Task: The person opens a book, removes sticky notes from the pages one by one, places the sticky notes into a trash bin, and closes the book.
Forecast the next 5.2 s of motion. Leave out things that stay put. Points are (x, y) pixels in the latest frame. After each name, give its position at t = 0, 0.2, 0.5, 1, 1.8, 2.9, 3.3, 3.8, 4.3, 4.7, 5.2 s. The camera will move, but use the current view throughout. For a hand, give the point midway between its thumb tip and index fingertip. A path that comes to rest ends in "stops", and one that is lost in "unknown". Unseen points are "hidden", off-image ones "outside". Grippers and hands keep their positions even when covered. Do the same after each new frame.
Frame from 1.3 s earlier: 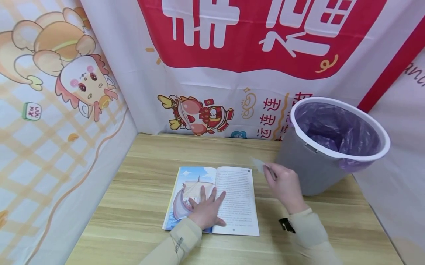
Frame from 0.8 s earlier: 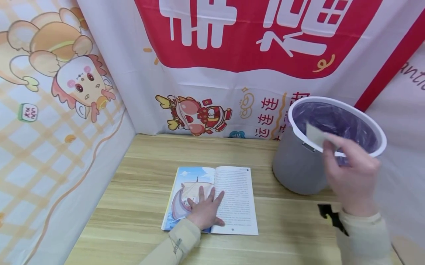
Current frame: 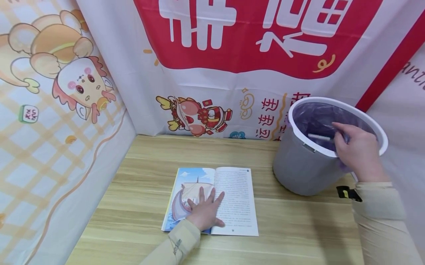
yellow paperback book: (212, 201) (212, 201) (212, 201) (212, 201) (214, 198) (218, 197) (209, 197) (204, 199) stops
right hand: (332, 126) (332, 126) (331, 146) (274, 195) (252, 206) (233, 205) (215, 204) (198, 227) (212, 212) (219, 210) (223, 207)

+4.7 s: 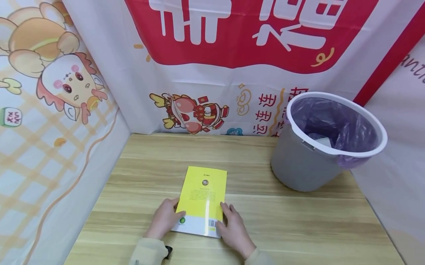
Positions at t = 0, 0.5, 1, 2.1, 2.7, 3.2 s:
yellow paperback book: (201, 201) (202, 201) (209, 201) (238, 186) (223, 193) (232, 198)
left hand: (180, 205) (179, 206) (188, 208) (212, 202) (214, 200) (206, 194)
right hand: (217, 210) (221, 207) (224, 207) (244, 199) (217, 207) (216, 207)

